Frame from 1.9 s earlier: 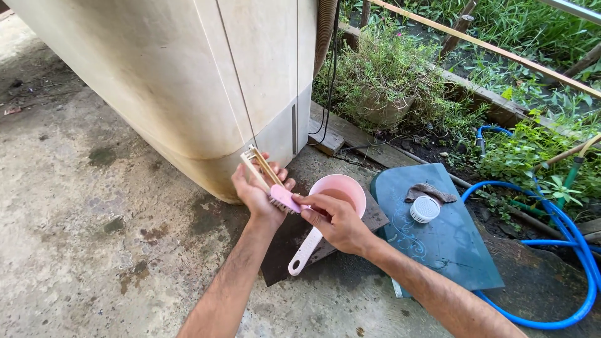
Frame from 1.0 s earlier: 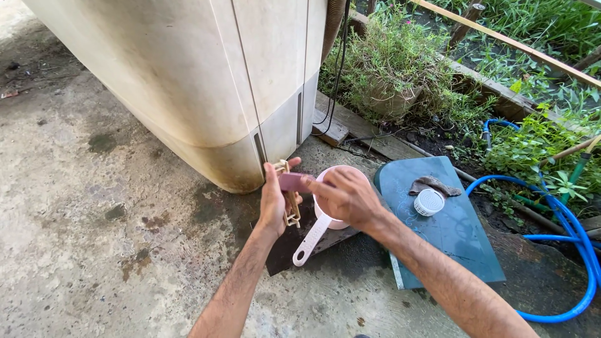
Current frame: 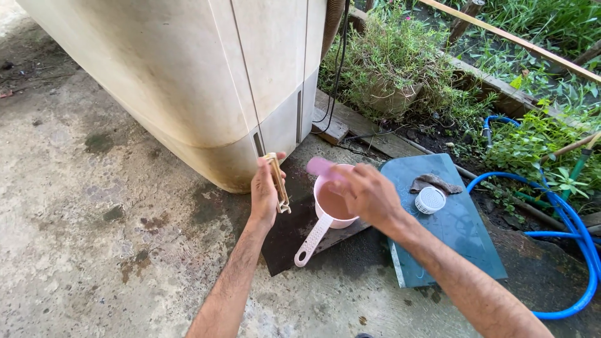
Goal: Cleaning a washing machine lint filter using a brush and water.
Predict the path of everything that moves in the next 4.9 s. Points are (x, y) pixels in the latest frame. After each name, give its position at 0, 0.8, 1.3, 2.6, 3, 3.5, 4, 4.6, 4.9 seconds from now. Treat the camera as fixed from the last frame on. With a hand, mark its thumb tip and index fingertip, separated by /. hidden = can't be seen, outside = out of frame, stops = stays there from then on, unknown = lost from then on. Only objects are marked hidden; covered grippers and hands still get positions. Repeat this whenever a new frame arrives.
pink scrub brush: (324, 169) (368, 162) (389, 164) (363, 182) (365, 174) (339, 189) (330, 194) (338, 198) (340, 199)
small cream rectangular filter frame: (278, 183) (359, 177) (355, 170) (358, 204) stops
left hand: (260, 161)/(283, 157) (368, 192)/(366, 166) (367, 207)/(379, 191) (335, 189)/(332, 185) (317, 202)/(321, 201) (313, 200)/(304, 193) (293, 193)/(290, 185) stops
right hand: (340, 187)/(332, 168) (371, 179)/(370, 172) (389, 183)/(384, 183) (357, 199)/(359, 196) (368, 189)/(369, 186) (353, 193)/(352, 185) (348, 198)/(347, 195) (365, 216)/(358, 200) (363, 215)/(358, 201)

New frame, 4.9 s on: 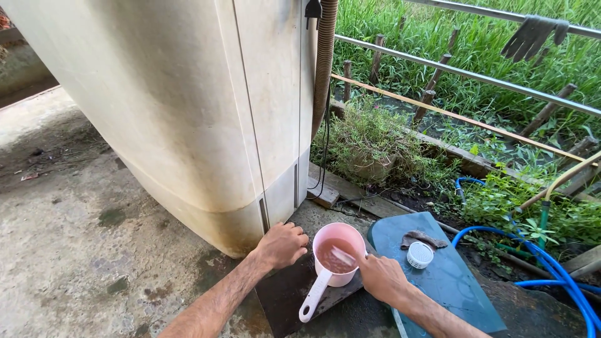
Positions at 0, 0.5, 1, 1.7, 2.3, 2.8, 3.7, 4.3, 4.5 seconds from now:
pink scrub brush: (345, 256) (342, 249) (360, 204) (304, 119) outside hidden outside outside outside
left hand: (305, 252)/(300, 245) (305, 253)/(299, 246) (311, 225)/(307, 219) (250, 143)/(245, 142) unknown
right hand: (368, 270)/(361, 257) (363, 261)/(364, 255) (371, 227)/(365, 223) (316, 142)/(317, 141) outside unknown

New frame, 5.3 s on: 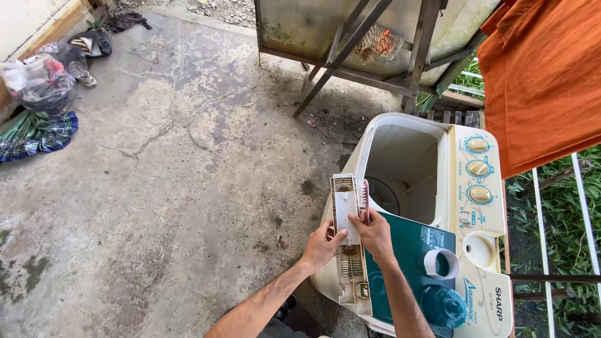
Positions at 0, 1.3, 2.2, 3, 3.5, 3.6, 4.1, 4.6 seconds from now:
pink scrub brush: (365, 199) (378, 232) (335, 262) (329, 265) (318, 310) (315, 313) (326, 287) (330, 287)
long cream lint filter housing: (349, 240) (317, 241) (262, 252) (300, 245) (300, 285) (298, 285) (285, 240) (295, 237)
left hand: (346, 232)/(340, 225) (315, 235)/(318, 214) (242, 255)/(263, 225) (267, 287)/(269, 255) (243, 336)/(243, 259) outside/(246, 255) (241, 317)/(242, 241) (234, 268)/(254, 244)
right hand: (351, 214)/(364, 225) (339, 243)/(353, 259) (287, 258)/(300, 278) (282, 271)/(296, 289) (286, 317)/(295, 262) (287, 323)/(293, 261) (282, 286)/(293, 301) (284, 280)/(295, 301)

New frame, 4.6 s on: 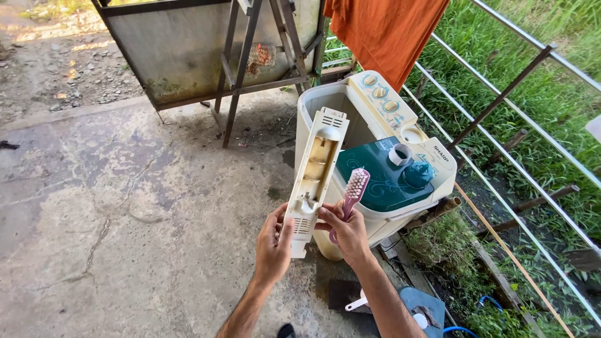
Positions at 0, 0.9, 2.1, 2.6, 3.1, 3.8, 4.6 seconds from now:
pink scrub brush: (354, 192) (362, 195) (367, 206) (366, 186) (320, 216) (324, 219) (344, 206)
long cream lint filter housing: (315, 178) (347, 184) (329, 206) (320, 210) (312, 203) (314, 209) (315, 214)
left hand: (290, 221)/(288, 207) (331, 229)/(323, 222) (314, 252)/(294, 219) (298, 252)/(285, 221) (299, 245)/(280, 217) (295, 249)/(284, 220) (294, 255)/(283, 226)
right hand: (325, 209)/(339, 218) (332, 218)/(345, 224) (373, 220)/(365, 219) (371, 208)/(375, 190) (330, 237)/(328, 216) (335, 238)/(333, 223) (347, 227)/(347, 210)

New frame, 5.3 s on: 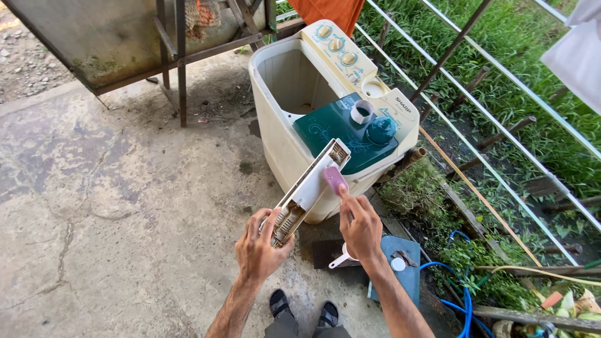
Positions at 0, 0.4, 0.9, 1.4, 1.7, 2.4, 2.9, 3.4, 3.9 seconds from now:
pink scrub brush: (336, 181) (333, 206) (401, 204) (410, 239) (429, 244) (403, 245) (384, 241) (367, 246) (357, 247)
long cream lint filter housing: (308, 192) (327, 188) (372, 211) (398, 220) (401, 231) (373, 233) (362, 228) (352, 233) (353, 236)
left hand: (289, 236)/(275, 207) (309, 233)/(293, 206) (354, 261)/(338, 231) (385, 269)/(367, 242) (390, 279)/(372, 250) (365, 271)/(350, 245) (354, 257)/(343, 236) (343, 254)/(338, 236) (344, 253)/(340, 237)
right hand: (341, 203)/(341, 186) (342, 227)/(340, 209) (407, 225)/(409, 207) (422, 259)/(417, 241) (438, 261)/(435, 243) (408, 259)/(408, 247) (388, 252)/(388, 243) (371, 253)/(369, 246) (362, 251)/(362, 248)

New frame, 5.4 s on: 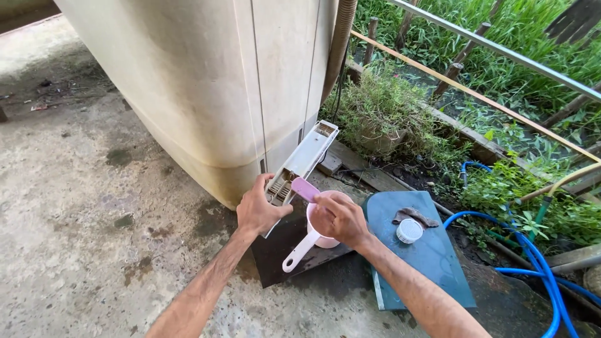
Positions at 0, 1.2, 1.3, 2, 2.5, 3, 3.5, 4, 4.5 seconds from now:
pink scrub brush: (307, 191) (302, 213) (300, 220) (326, 223) (297, 233) (292, 242) stops
long cream lint filter housing: (300, 163) (285, 183) (283, 188) (292, 212) (300, 212) (310, 219) stops
left hand: (289, 209)/(271, 176) (294, 231)/(266, 207) (289, 234)/(263, 209) (286, 251)/(267, 222) (285, 257)/(270, 220) (279, 263)/(271, 221) stops
right hand: (320, 207)/(316, 198) (307, 230)/(308, 226) (312, 231)/(312, 228) (342, 222)/(334, 221) (314, 241)/(306, 232) (312, 236)/(302, 235) stops

